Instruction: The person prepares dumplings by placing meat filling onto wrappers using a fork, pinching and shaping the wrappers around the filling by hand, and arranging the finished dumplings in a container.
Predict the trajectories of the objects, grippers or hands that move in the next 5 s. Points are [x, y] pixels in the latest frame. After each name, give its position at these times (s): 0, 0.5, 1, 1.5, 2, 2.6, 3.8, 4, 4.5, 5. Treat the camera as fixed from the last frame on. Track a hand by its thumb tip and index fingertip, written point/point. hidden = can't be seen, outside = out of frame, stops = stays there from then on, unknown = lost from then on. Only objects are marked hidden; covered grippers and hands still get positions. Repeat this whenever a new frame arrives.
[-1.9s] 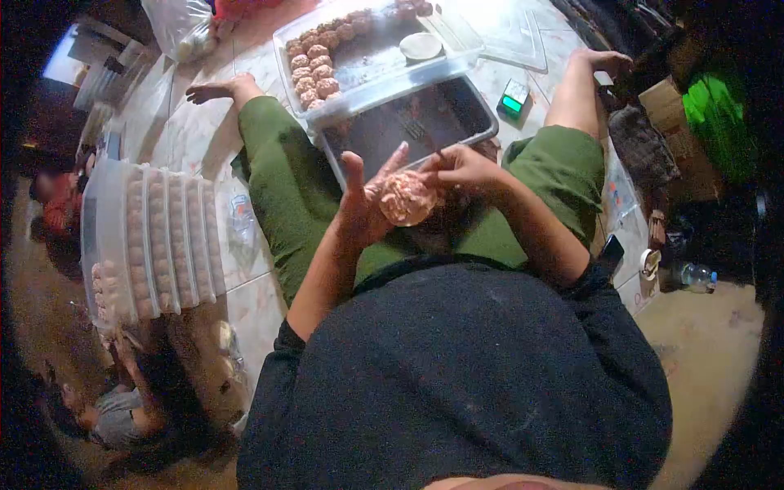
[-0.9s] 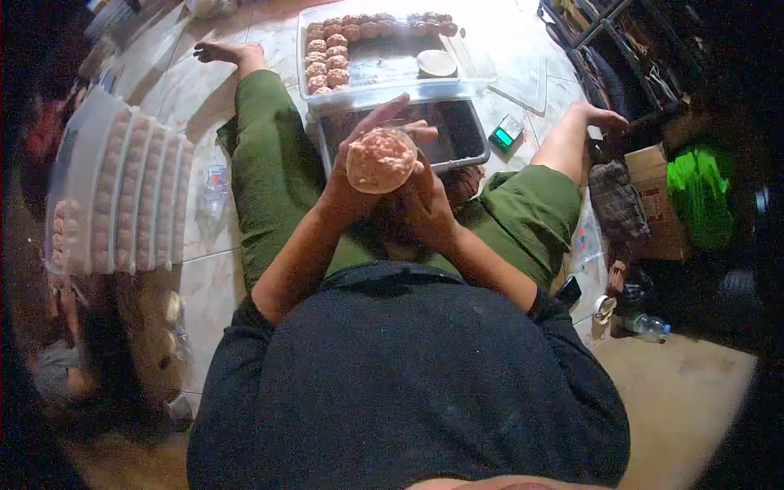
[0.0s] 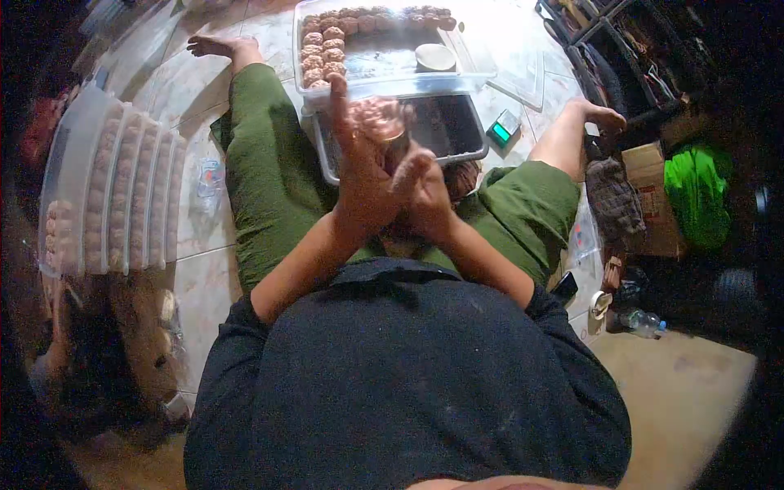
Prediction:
open-topped meat dumpling: [379, 122] [357, 134] [342, 128] [355, 142] [354, 135] [362, 140] [363, 149] [364, 149] [369, 138] [356, 145]
metal fork: hidden hidden hidden [389, 147] [384, 145] [413, 119] [399, 156] [396, 155] [430, 128] [378, 161]
left hand: [418, 142]/[325, 81] [405, 144]/[335, 64] [397, 137]/[307, 76] [401, 155]/[385, 107] [379, 136]/[371, 133] [380, 144]/[366, 125] [395, 157]/[381, 148] [397, 159]/[383, 150] [392, 154]/[335, 81] [387, 160]/[379, 136]
right hand: [399, 162]/[384, 143] [405, 155]/[392, 153] [379, 182]/[380, 170] [407, 153]/[399, 140] [408, 154]/[401, 141] [436, 130]/[432, 114] [427, 157]/[419, 137] [422, 161]/[413, 144] [447, 140]/[438, 132] [407, 171]/[398, 155]

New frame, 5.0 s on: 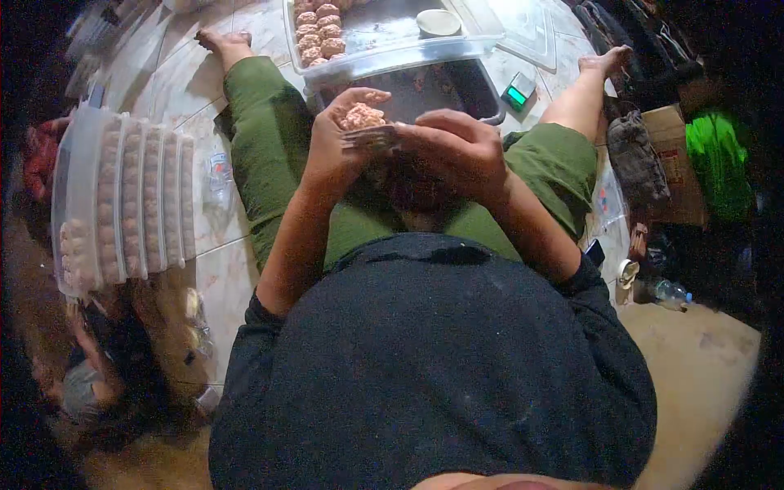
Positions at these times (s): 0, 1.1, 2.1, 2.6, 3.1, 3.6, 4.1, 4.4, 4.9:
metal fork: [386, 135] [396, 128] [407, 126] [407, 119] [434, 98] [429, 126] [399, 129] stops
left hand: [396, 132]/[385, 108] [387, 121]/[380, 119] [385, 125]/[377, 101] [387, 124]/[372, 107] [387, 121]/[373, 102] [382, 104]/[346, 63] [376, 114]/[366, 107] [375, 116]/[361, 109] [380, 113]/[365, 78]
right hand: [419, 142]/[406, 125] [419, 134]/[408, 117] [424, 138]/[410, 117] [425, 121]/[412, 108] [441, 98]/[430, 82] [416, 121]/[409, 110] [406, 127]/[400, 115] [410, 117]/[406, 108] [406, 134]/[403, 121]

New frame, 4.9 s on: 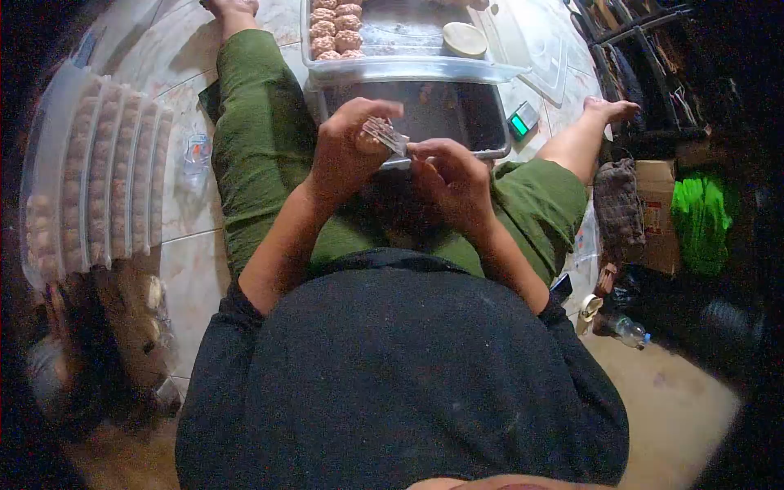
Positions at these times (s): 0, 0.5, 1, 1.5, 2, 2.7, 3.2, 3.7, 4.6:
open-topped meat dumpling: [374, 135] [351, 132] [348, 118] outside [373, 1] stops
metal fork: [398, 143] [443, 121] [425, 120] [407, 119] stops
round dumpling wrapper: hidden hidden hidden hidden hidden hidden [465, 33] [486, 20] [468, 18]
left hand: [397, 134]/[389, 92] [381, 139]/[364, 124] [377, 172]/[305, 68] [346, 133]/[358, 113] [348, 135]/[361, 106] [356, 126]/[368, 99] [347, 112]/[356, 98] [391, 142]/[397, 117] [384, 142]/[391, 120]
right hand: [420, 162]/[419, 147] [450, 136]/[446, 111] [348, 135]/[341, 73] outside [371, 7]/outside [472, 42]/[472, 38] [478, 22]/[479, 23] [466, 20]/[467, 13] [489, 13]/[494, 11]

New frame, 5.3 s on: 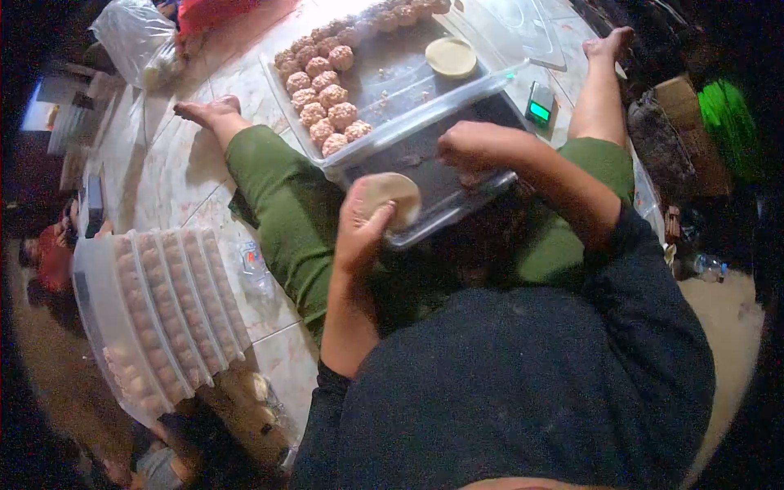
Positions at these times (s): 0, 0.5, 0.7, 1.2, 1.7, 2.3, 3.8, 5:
round dumpling wrapper: [391, 200] [351, 193] [357, 197] [351, 197] [348, 195] [348, 208] stops
left hand: [393, 203]/[391, 180] [348, 192]/[339, 193] [357, 194]/[345, 199] [340, 185]/[335, 178] [340, 193]/[332, 183] [331, 205]/[333, 184] [279, 226]/[334, 179] [287, 214]/[335, 177]
right hand: [450, 166]/[454, 160] [434, 153]/[419, 147] [452, 141]/[446, 136] [456, 117]/[451, 108] [446, 122]/[438, 113] [458, 175]/[442, 168] [444, 133]/[447, 131] [455, 159]/[448, 153]

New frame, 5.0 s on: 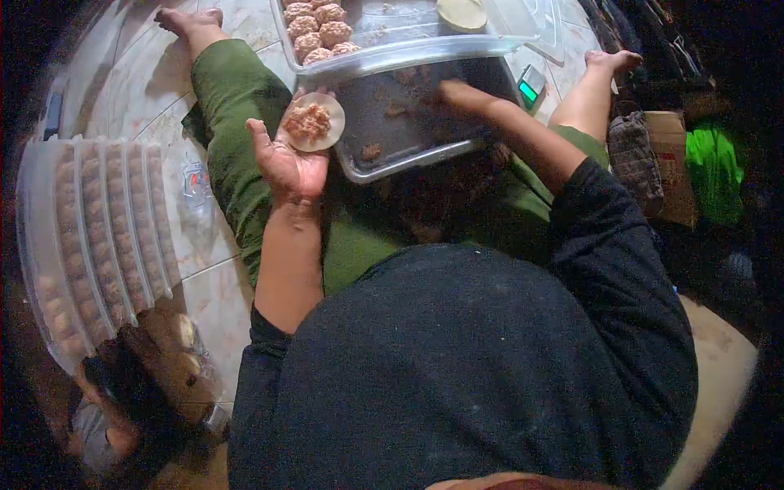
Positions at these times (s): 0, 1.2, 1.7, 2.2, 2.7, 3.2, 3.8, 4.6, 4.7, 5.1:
metal fork: [419, 102] [408, 109] [381, 145] [402, 126] [467, 159] [457, 147] [390, 150] [444, 93] [448, 93] [403, 128]
round dumpling wrapper: [314, 121] [307, 119] [303, 119] [322, 132] [396, 144] [397, 157] [346, 139] [316, 128] stops
left hand: [244, 120]/[305, 92] [247, 110]/[301, 89] [242, 110]/[297, 87] [251, 124]/[315, 97] [378, 123]/[380, 95] [297, 136]/[393, 102] [269, 130]/[340, 100] [255, 119]/[314, 96] [253, 123]/[312, 99] [253, 122]/[306, 95]
right hand: [433, 110]/[426, 104] [431, 103]/[423, 98] [393, 138]/[385, 137] [418, 126]/[404, 126] [504, 178]/[482, 159] [496, 173]/[479, 151] [434, 157]/[416, 140] [465, 96]/[463, 95] [469, 99]/[467, 97] [419, 133]/[406, 132]

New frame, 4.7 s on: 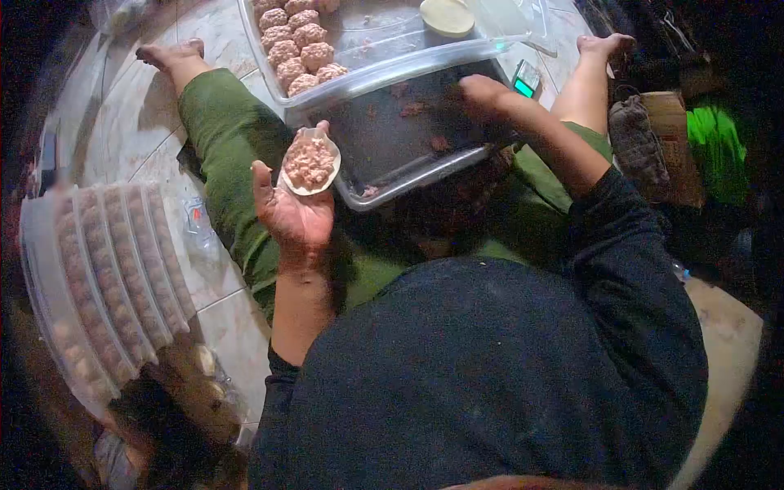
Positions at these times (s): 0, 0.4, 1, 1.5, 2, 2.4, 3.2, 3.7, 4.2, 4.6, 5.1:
metal fork: [443, 102] [402, 145] [395, 120] [482, 145] [478, 182] [479, 159] [508, 95] [537, 72] [499, 178] hidden hidden
round dumpling wrapper: [310, 163] [310, 163] [319, 166] [405, 168] [441, 174] [436, 184] [442, 188] [485, 143] [438, 177] [432, 195] [393, 176]
left hand: [248, 164]/[305, 130] [247, 165]/[298, 127] [246, 164]/[304, 127] [364, 143]/[385, 111] [430, 154]/[423, 112] [413, 155]/[421, 121] [343, 169]/[434, 122] [458, 208]/[400, 87] [514, 187]/[441, 62] [506, 207]/[446, 90] [508, 193]/[331, 102]
right hand: [466, 106]/[464, 104] [418, 148]/[405, 148] [429, 126]/[409, 119] [526, 158]/[507, 146] [512, 188]/[492, 179] [518, 157]/[502, 150] [521, 128]/[502, 111] [530, 126]/[505, 119] [497, 197]/[470, 182] [470, 211]/[448, 196] [461, 210]/[429, 193]

